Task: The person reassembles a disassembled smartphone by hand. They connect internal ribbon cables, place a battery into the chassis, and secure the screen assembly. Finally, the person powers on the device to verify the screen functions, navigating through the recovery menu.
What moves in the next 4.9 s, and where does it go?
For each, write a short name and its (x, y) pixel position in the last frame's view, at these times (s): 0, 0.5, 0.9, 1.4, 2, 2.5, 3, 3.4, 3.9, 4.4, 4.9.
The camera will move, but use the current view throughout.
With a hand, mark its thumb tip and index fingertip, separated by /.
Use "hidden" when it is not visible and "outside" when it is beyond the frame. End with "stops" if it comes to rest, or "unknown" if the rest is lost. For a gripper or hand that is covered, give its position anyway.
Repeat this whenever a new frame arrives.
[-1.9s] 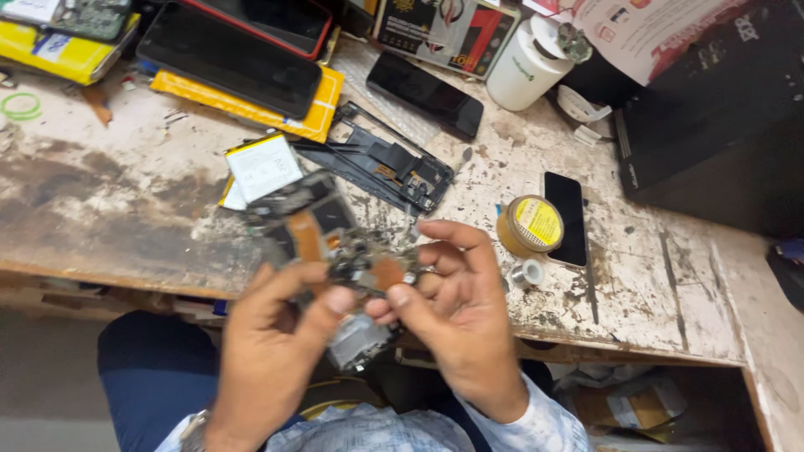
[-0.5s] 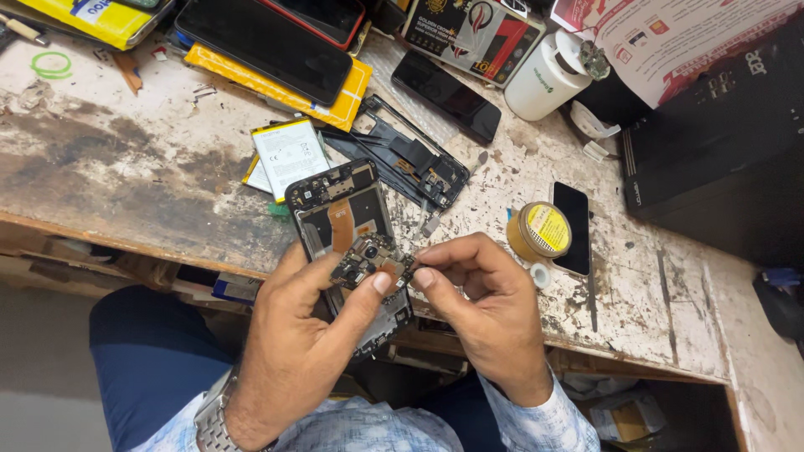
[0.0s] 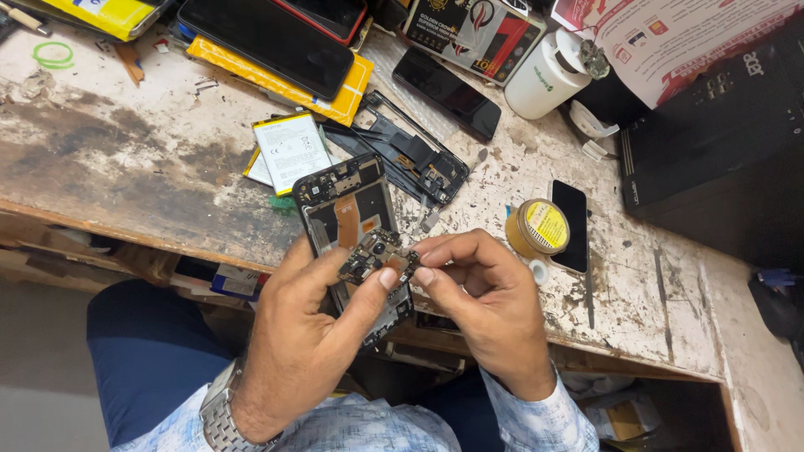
phone chassis with orange ribbon cable: (354, 251) (355, 249) (354, 250) (351, 247) (351, 249) (351, 250) (321, 207) (367, 252) (386, 347) (383, 324) (382, 321)
phone motherboard with copper shield: (379, 260) (382, 261) (385, 263) (381, 258) (384, 264) (376, 256) (422, 286) (448, 236) (424, 253) (414, 259) (402, 260)
left hand: (388, 279)/(389, 250) (390, 280)/(389, 250) (392, 286)/(388, 257) (386, 276)/(383, 248) (391, 286)/(384, 260) (383, 275)/(385, 255) (333, 236)/(173, 148) (312, 282)/(326, 232) (394, 332)/(403, 292) (386, 311)/(395, 279) (382, 285)/(380, 222)
right hand: (429, 274)/(430, 260) (421, 271)/(430, 261) (419, 268)/(445, 247) (421, 267)/(429, 255) (419, 269)/(448, 250) (422, 272)/(424, 239) (447, 313)/(451, 276) (474, 262)/(476, 233) (456, 272)/(458, 233) (454, 278)/(452, 250) (444, 271)/(440, 246)

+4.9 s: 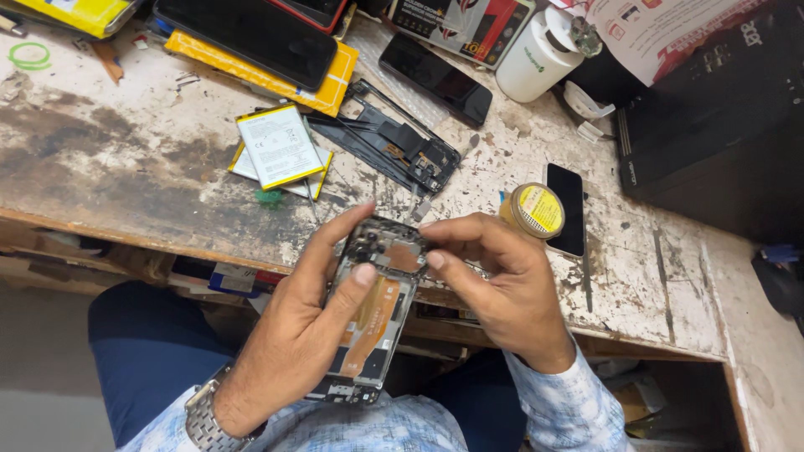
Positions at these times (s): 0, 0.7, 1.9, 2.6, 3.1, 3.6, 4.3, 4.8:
phone chassis with orange ribbon cable: (368, 311) (339, 279) (329, 265) (360, 280) (354, 287) stops
phone motherboard with copper shield: (388, 249) (324, 227) (306, 205) (350, 234) (335, 234) (343, 238) (334, 241) (335, 253)
flat metal pry tool: (464, 250) (464, 250) (460, 245) hidden hidden hidden hidden (475, 237)
left hand: (367, 275)/(364, 211) (289, 243)/(294, 224) (277, 224)/(283, 208) (315, 245)/(325, 228) (319, 248)/(329, 234) (324, 253)/(331, 236) (313, 253)/(328, 240) (310, 254)/(324, 245)
right hand: (433, 259)/(428, 233) (461, 232)/(456, 224) (437, 242)/(441, 236) (395, 241)/(399, 203) (389, 262)/(408, 192) (391, 251)/(408, 183) (430, 247)/(439, 215) (403, 272)/(400, 256)

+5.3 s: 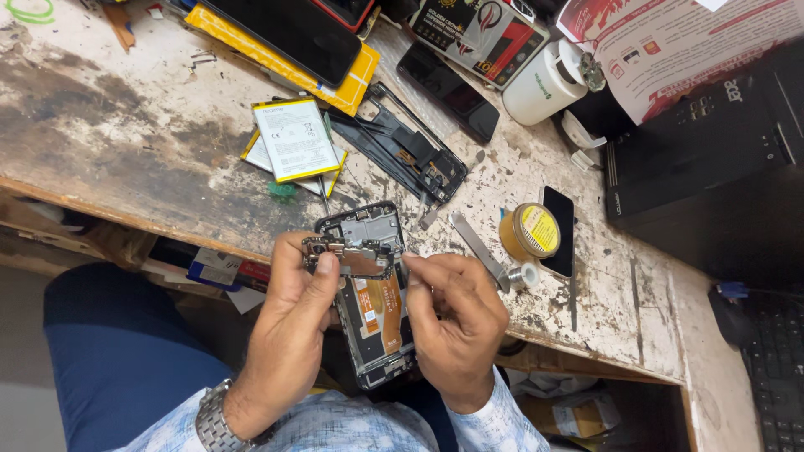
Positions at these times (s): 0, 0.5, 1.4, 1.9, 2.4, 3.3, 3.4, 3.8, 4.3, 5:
phone chassis with orange ribbon cable: (368, 295) (369, 300) (376, 300) (385, 296) (390, 290) (378, 293) (377, 293) (382, 298) (384, 315) (371, 332)
phone motherboard with copper shield: (350, 257) (353, 269) (364, 299) (372, 296) (384, 292) (368, 270) (365, 268) (365, 269) (426, 233) (403, 246)
left hand: (324, 258)/(338, 252) (328, 271)/(341, 260) (345, 309)/(347, 289) (354, 307)/(356, 287) (367, 305)/(368, 286) (345, 276)/(351, 264) (342, 274)/(350, 264) (344, 272)/(354, 261) (376, 314)/(370, 237) (368, 328)/(373, 200)
right hand: (416, 280)/(411, 258) (412, 288)/(404, 265) (420, 302)/(416, 275) (428, 301)/(422, 268) (435, 297)/(426, 259) (414, 279)/(415, 253) (414, 276)/(418, 254) (437, 265)/(438, 241) (463, 251)/(461, 226) (444, 257)/(431, 232)

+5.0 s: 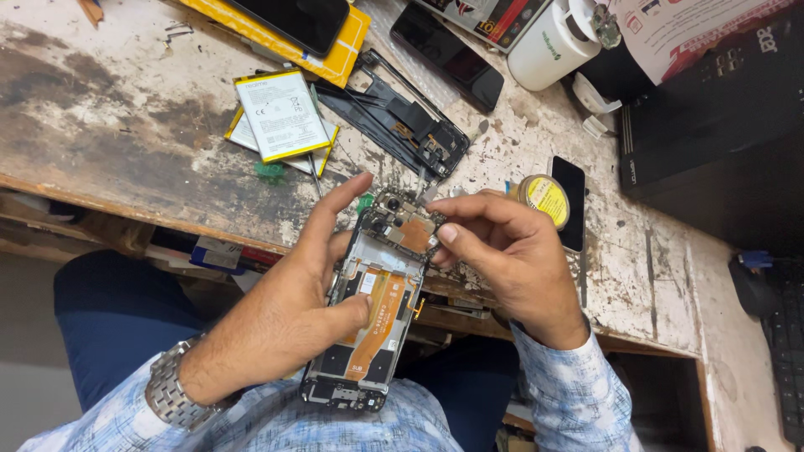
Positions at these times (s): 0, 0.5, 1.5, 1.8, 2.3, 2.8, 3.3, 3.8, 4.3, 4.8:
phone motherboard with copper shield: (402, 223) (403, 243) (403, 245) (402, 245) (401, 242) (395, 238) (393, 241) (396, 240) (398, 242) (402, 242)
left hand: (366, 309)/(368, 174) (370, 311)/(376, 178) (369, 308)/(373, 180) (370, 308)/(375, 180) (375, 301)/(389, 188) (366, 242)/(385, 196) (360, 243)/(384, 203) (358, 241)/(386, 197) (356, 248)/(388, 200) (361, 244)/(391, 205)
right hand: (446, 234)/(432, 208) (443, 248)/(430, 225) (443, 248)/(432, 225) (441, 251)/(430, 228) (438, 247)/(425, 223) (433, 246)/(421, 216) (430, 246)/(419, 214) (438, 239)/(437, 218) (447, 240)/(446, 221) (453, 237)/(446, 221)

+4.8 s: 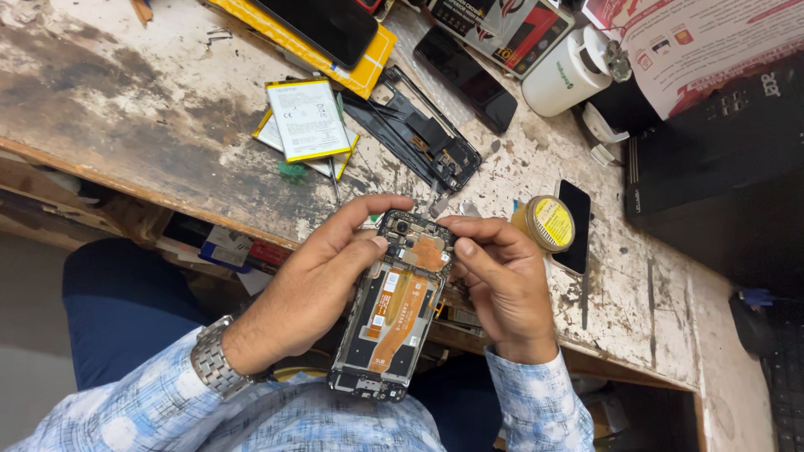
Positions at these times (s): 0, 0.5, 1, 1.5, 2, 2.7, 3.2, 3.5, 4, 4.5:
phone chassis with orange ribbon cable: (392, 306) (394, 306) (397, 305) (397, 310) (399, 308) (404, 301) (399, 293) stops
phone motherboard with copper shield: (417, 245) (419, 246) (422, 246) (424, 250) (425, 245) (424, 238) (416, 228) stops
right hand: (465, 243)/(459, 228) (467, 241)/(460, 225) (471, 251)/(465, 228) (474, 254)/(470, 234) (474, 247)/(466, 228) (471, 236)/(469, 214) (432, 284)/(439, 260) (422, 284)/(432, 258) (425, 283)/(435, 265) (423, 282)/(430, 257)

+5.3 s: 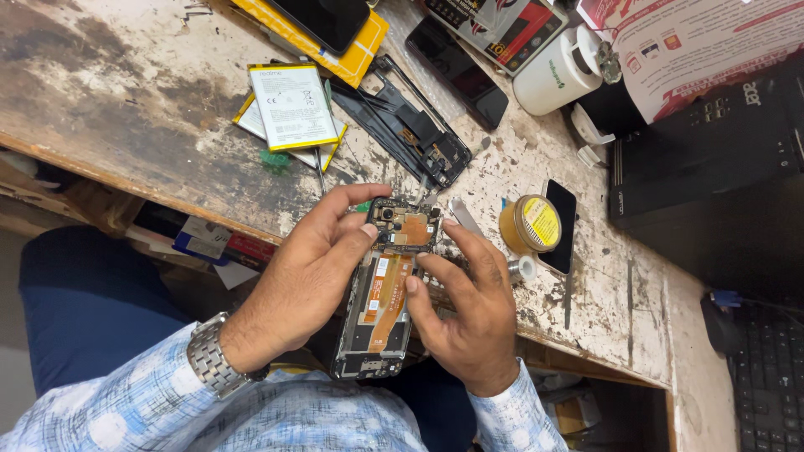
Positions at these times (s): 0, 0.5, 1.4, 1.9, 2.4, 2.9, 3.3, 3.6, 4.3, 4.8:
phone chassis with orange ribbon cable: (383, 289) (380, 292) (378, 313) (374, 337) (370, 340) (362, 339) stops
phone motherboard with copper shield: (404, 226) (402, 228) (404, 248) (406, 271) (399, 275) (392, 277) (392, 280) stops
left hand: (369, 230)/(393, 193) (368, 235)/(391, 197) (372, 248)/(396, 216) (371, 269)/(392, 238) (363, 269)/(386, 239) (351, 304)/(383, 239) (349, 304)/(385, 239) (351, 305)/(387, 240) (355, 306)/(393, 241) (370, 272)/(393, 247)
right hand: (412, 280)/(424, 260) (409, 285)/(417, 263) (447, 247)/(438, 228) (443, 273)/(441, 254) (437, 280)/(425, 255) (433, 283)/(420, 260) (434, 281)/(422, 262) (431, 283)/(418, 261) (433, 290)/(423, 262) (434, 294)/(421, 265)

